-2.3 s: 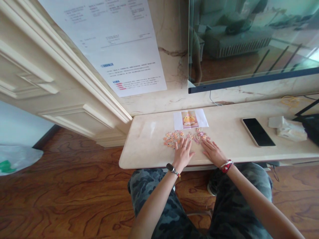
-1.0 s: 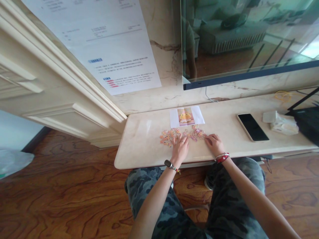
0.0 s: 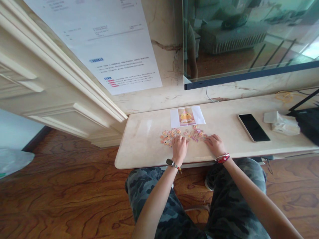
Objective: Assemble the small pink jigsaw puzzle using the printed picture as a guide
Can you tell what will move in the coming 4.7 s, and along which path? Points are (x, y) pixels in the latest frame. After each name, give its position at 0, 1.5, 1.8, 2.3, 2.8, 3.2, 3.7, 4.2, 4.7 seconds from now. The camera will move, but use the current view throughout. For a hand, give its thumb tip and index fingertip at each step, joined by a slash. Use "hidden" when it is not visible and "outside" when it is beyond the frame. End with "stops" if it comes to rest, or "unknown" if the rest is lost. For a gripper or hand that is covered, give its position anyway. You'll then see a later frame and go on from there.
small pink jigsaw piece: hidden hidden hidden hidden hidden (195, 136) (192, 144) (187, 150) (185, 146)
left hand: (188, 143)/(186, 143) (186, 141)/(188, 140) (187, 140)/(187, 137) (185, 142)/(185, 140) (184, 147)/(185, 146) (185, 148)/(186, 147) (182, 152)/(184, 148) (184, 157)/(189, 150) (182, 155)/(188, 148)
right hand: (205, 141)/(205, 139) (206, 139)/(204, 137) (205, 138)/(203, 138) (206, 137)/(203, 137) (197, 138)/(195, 137) (197, 138)/(195, 136) (191, 146)/(191, 144) (190, 151)/(188, 149) (201, 138)/(199, 139)

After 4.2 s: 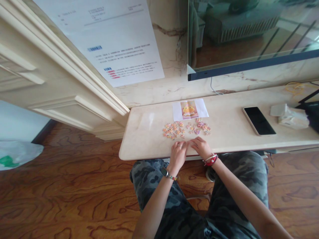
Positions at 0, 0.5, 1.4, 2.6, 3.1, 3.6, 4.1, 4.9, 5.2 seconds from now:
right hand: (192, 144)/(190, 142) (204, 131)/(201, 131) (202, 131)/(199, 128) (192, 133)/(192, 133) (194, 131)/(194, 130) (208, 125)/(206, 123) (209, 129)/(208, 127) (204, 125)/(204, 125) (211, 125)/(211, 123)

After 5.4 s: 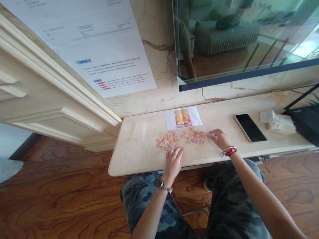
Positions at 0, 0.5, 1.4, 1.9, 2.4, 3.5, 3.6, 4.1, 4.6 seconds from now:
right hand: (209, 136)/(207, 134) (206, 138)/(205, 137) (194, 136)/(191, 134) (184, 138)/(184, 136) (189, 141)/(189, 138) (202, 136)/(201, 133) (203, 135)/(202, 135) (197, 134)/(197, 134) (203, 136)/(201, 135)

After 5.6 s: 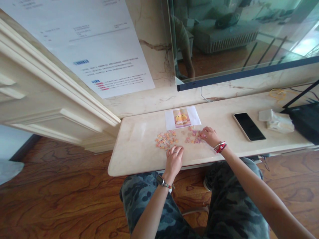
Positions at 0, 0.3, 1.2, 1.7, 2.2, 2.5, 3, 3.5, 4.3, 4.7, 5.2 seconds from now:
right hand: (201, 136)/(200, 136) (202, 136)/(201, 134) (206, 142)/(204, 140) (206, 141)/(205, 140) (210, 141)/(210, 141) (215, 136)/(215, 138) (191, 146)/(191, 145) (189, 148)/(189, 146) (188, 149)/(186, 147) (190, 151)/(184, 148) (209, 143)/(208, 139)

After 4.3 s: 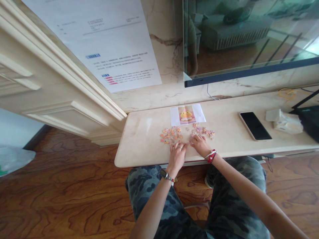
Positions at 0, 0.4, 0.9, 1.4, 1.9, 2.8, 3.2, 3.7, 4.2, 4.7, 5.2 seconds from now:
right hand: (192, 145)/(190, 143) (194, 147)/(188, 144) (213, 140)/(212, 136) (213, 140)/(213, 139) (218, 138)/(214, 136) (210, 132)/(209, 132) (213, 135)/(213, 134) (215, 137)/(213, 132) (206, 139)/(205, 134) (211, 128)/(209, 126) (196, 124)/(198, 124)

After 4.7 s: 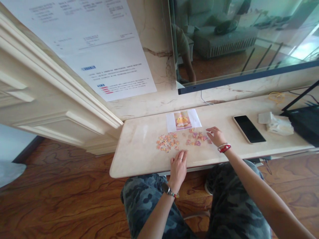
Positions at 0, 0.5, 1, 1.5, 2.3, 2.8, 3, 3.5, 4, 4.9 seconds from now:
small pink jigsaw piece: hidden hidden (196, 136) (192, 149) (190, 150) stops
right hand: (207, 133)/(205, 131) (192, 130)/(194, 129) (198, 136)/(199, 137) (192, 150)/(192, 151) (191, 151)/(191, 151) (191, 150)/(191, 151) (193, 150)/(193, 150) (211, 141)/(212, 140) (210, 143)/(209, 143) (207, 146)/(207, 147)

